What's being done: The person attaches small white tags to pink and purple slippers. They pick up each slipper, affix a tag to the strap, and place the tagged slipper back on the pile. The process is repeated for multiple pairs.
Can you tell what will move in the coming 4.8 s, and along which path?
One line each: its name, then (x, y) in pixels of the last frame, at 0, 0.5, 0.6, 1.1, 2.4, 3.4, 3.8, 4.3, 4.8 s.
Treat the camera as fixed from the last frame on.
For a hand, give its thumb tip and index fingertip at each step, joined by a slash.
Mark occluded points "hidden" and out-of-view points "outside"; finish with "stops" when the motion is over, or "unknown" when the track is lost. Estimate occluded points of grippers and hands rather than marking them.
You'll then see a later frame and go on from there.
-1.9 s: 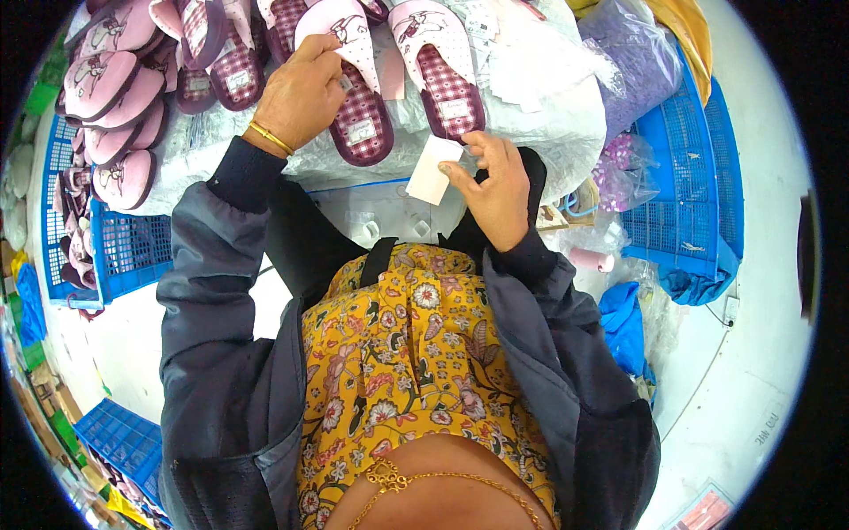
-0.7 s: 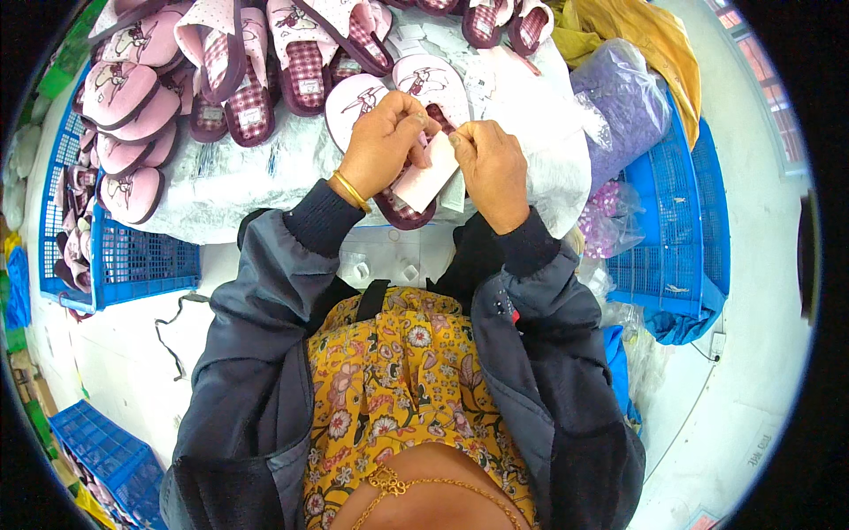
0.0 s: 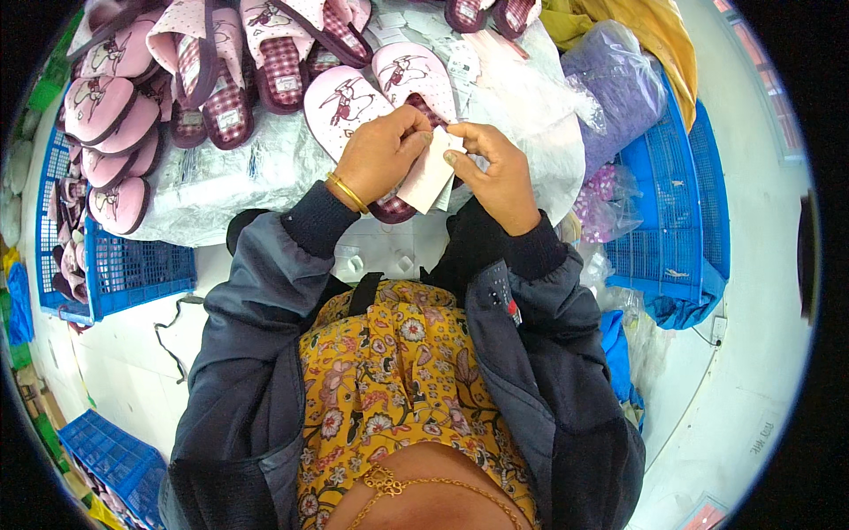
bundle of pale paper tags: (428, 172) (428, 175) (428, 175) (429, 179) (411, 170) hidden hidden hidden hidden
pink slipper with plaid insole: (186, 49) (186, 49) (186, 49) (186, 49) (186, 49) (186, 49) (186, 49) (193, 41) (255, 53)
pink slipper with plaid insole: (325, 25) (325, 25) (325, 25) (325, 25) (325, 25) (325, 25) (308, 5) outside (317, 8)
left hand: (424, 137)/(421, 132) (424, 139)/(421, 136) (424, 140)/(422, 137) (427, 148)/(428, 141) (366, 128)/(364, 124) (325, 138)/(321, 134) (318, 139)/(312, 132) (185, 63)/(170, 59) (252, 90)/(235, 68)
right hand: (452, 155)/(453, 133) (451, 153)/(452, 137) (451, 154)/(452, 139) (448, 152)/(452, 142) (416, 153)/(431, 111) unknown

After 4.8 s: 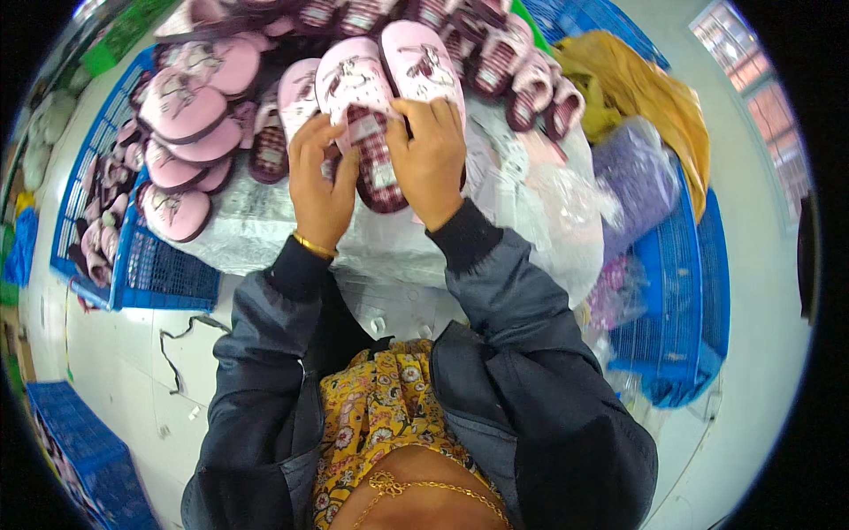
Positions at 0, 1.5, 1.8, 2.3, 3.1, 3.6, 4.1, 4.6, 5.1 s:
pink slipper with plaid insole: (362, 119) (431, 198) (435, 200) (457, 188) (461, 209) stops
pink slipper with plaid insole: (427, 98) (507, 203) stops
pale pink card tag: hidden hidden hidden (544, 151) (558, 182) (541, 201) (545, 227) (547, 255) (550, 253)
needle with thin string: hidden hidden hidden hidden hidden hidden (575, 277) (565, 284) (558, 286)
left hand: (351, 152)/(343, 127) (406, 205)/(408, 189) (411, 211)/(416, 195) (469, 209)/(477, 189) (558, 169)/(558, 174) (547, 191)/(543, 193) (554, 211)/(547, 210) (550, 245)/(546, 239) (547, 251)/(544, 245)
right hand: (403, 121)/(402, 107) (547, 150)/(548, 154) (548, 149)/(547, 154) (556, 146)/(553, 145) (522, 233)/(524, 224) (487, 319)/(484, 309) (579, 260)/(582, 247) (572, 255)/(577, 241) (568, 259)/(570, 245)

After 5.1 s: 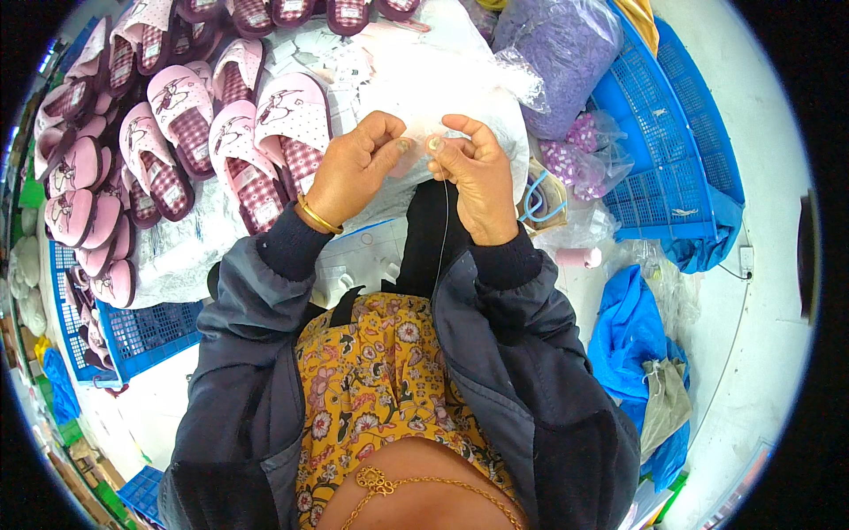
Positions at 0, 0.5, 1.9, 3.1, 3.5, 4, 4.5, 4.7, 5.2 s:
pink slipper with plaid insole: (247, 168) (247, 168) (247, 168) (288, 157) (338, 109) stops
pink slipper with plaid insole: (295, 135) (295, 135) (295, 135) (338, 110) (399, 85) stops
pale pink card tag: (413, 146) (396, 142) hidden (412, 230) (410, 228) (409, 228) (406, 229) stops
needle with thin string: (444, 180) (439, 184) (405, 219) (409, 201) (436, 195) (431, 198) (432, 200) (432, 201) (423, 206)
left hand: (405, 146)/(401, 141) (379, 124)/(378, 119) (379, 200)/(375, 196) (286, 122)/(297, 99) (368, 99)/(382, 78) (282, 156)/(266, 166) (319, 163)/(319, 137) (317, 180)/(312, 158) (312, 197)/(315, 175)
right hand: (435, 143)/(443, 123) (427, 155)/(433, 135) (417, 201)/(420, 183) (408, 194)/(409, 190) (435, 179)/(435, 177) (432, 180)/(432, 178) (431, 182)/(432, 181) (431, 184)/(432, 183) (420, 191)/(421, 190)

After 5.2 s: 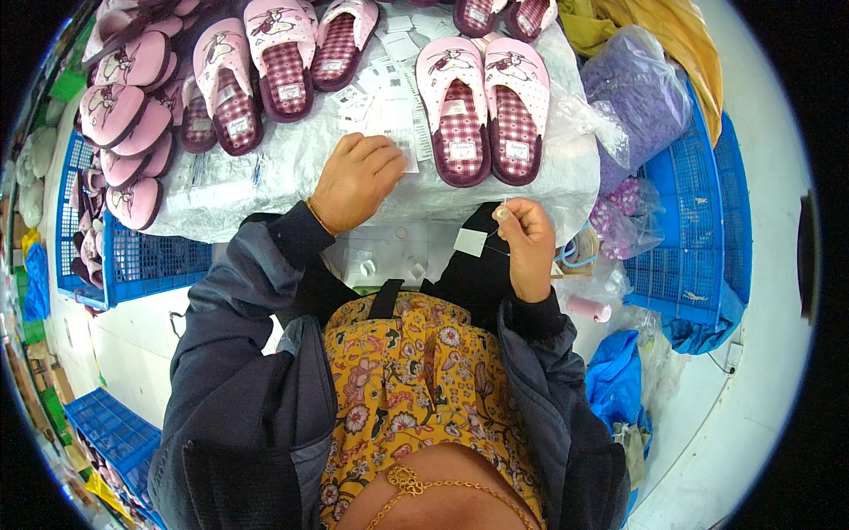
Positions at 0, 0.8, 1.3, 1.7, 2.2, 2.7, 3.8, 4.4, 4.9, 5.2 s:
needle with thin string: (497, 225) (408, 229) (395, 250) (406, 232) (405, 239) (402, 238) (403, 234) (411, 223) (416, 219) (418, 218)
long white printed label with QR code: (401, 150) (391, 221) (386, 242) (384, 260) (385, 246) (395, 271) (392, 258) (388, 234) (395, 235) (398, 235)
left hand: (392, 180)/(406, 160) (386, 236)/(392, 233) (392, 258)/(394, 245) (384, 236)/(388, 230) (384, 226)/(381, 226) (388, 241)/(383, 236) (380, 203)/(378, 195) (350, 105)/(343, 107) (354, 105)/(347, 102) (391, 113)/(400, 103)
right hand: (500, 211)/(500, 210) (412, 231)/(414, 227) (399, 249)/(403, 239) (408, 234)/(415, 225) (406, 240)/(414, 219) (405, 243)/(409, 229) (404, 241)/(408, 231) (414, 229)/(418, 222) stops

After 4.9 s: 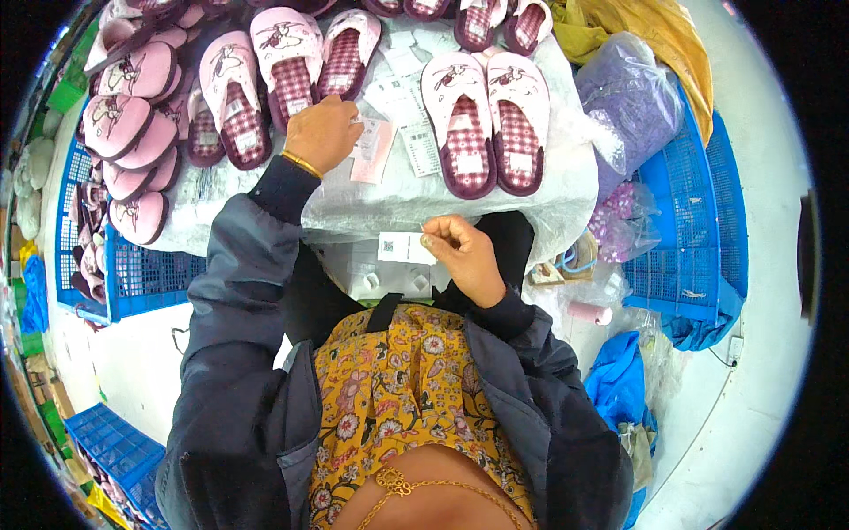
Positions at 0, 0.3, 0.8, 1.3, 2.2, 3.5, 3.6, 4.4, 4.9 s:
pink slipper with plaid insole: (460, 123) (460, 123) (460, 123) (460, 123) (462, 94) (477, 101) stops
pink slipper with plaid insole: (519, 122) (519, 122) (519, 122) (519, 122) (524, 80) (526, 88) stops
needle with thin string: (423, 232) (425, 231) (435, 231) (455, 221) (459, 225) (463, 231) (464, 231) (439, 190) (436, 226)
long white printed label with QR code: (403, 248) (406, 248) (414, 241) (430, 230) (436, 237) (440, 241) (442, 243) (437, 219) (415, 252)
white paper label: hidden hidden hidden hidden hidden (437, 137) (440, 138) (441, 178) (432, 222)
left hand: (358, 121)/(351, 118) (396, 128)/(404, 118) (399, 144)/(418, 136) (430, 113)/(429, 76) (468, 53)/(494, 46) (418, 122)/(402, 122) (418, 128)/(405, 126) (431, 189)/(429, 176) (427, 219)/(429, 219)
right hand: (423, 240)/(425, 233) (427, 239)/(428, 231) (436, 235)/(436, 229) (456, 224)/(457, 218) (460, 231)/(461, 226) (464, 237)/(465, 231) (465, 235)/(468, 227) (442, 200)/(455, 173) (438, 233)/(444, 216)

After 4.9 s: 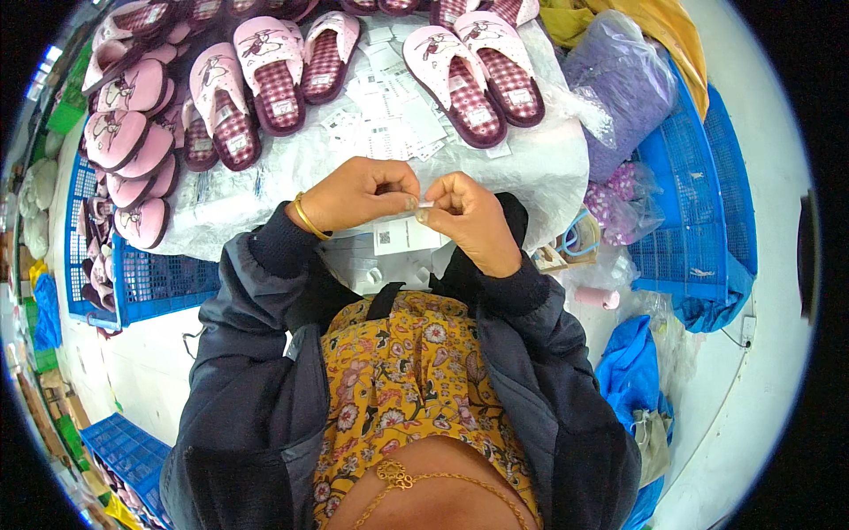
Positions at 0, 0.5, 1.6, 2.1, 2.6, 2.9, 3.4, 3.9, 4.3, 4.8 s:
needle with thin string: (421, 209) (411, 213) (401, 177) (403, 176) (403, 199) (413, 189) (464, 171) (480, 148) (480, 160) (489, 168)
long white printed label with QR code: (402, 236) (395, 242) (389, 234) (387, 227) (390, 237) (407, 230) (444, 215) (442, 214) (441, 217) (439, 222)
white paper label: (417, 205) (402, 218) (373, 212) (375, 212) (378, 224) hidden hidden hidden hidden hidden
small white printed tag: hidden hidden (379, 143) (396, 173) (390, 202) (403, 202) (448, 200) (453, 186) (446, 187) (442, 189)
left hand: (410, 203)/(413, 202) (404, 206)/(403, 206) (357, 148)/(357, 150) (380, 183)/(376, 177) (388, 189)/(387, 189) (399, 188)/(392, 187) (432, 232)/(444, 180) (436, 209)/(454, 163) (427, 186)/(443, 170) (425, 195)/(437, 172)
right hand: (423, 216)/(429, 199) (415, 223)/(418, 205) (401, 187)/(409, 160) (403, 186)/(404, 171) (406, 205)/(408, 192) (417, 199)/(420, 182) (467, 178)/(458, 169) (482, 162)/(474, 153) (481, 174)/(474, 165) (486, 180)/(482, 172)

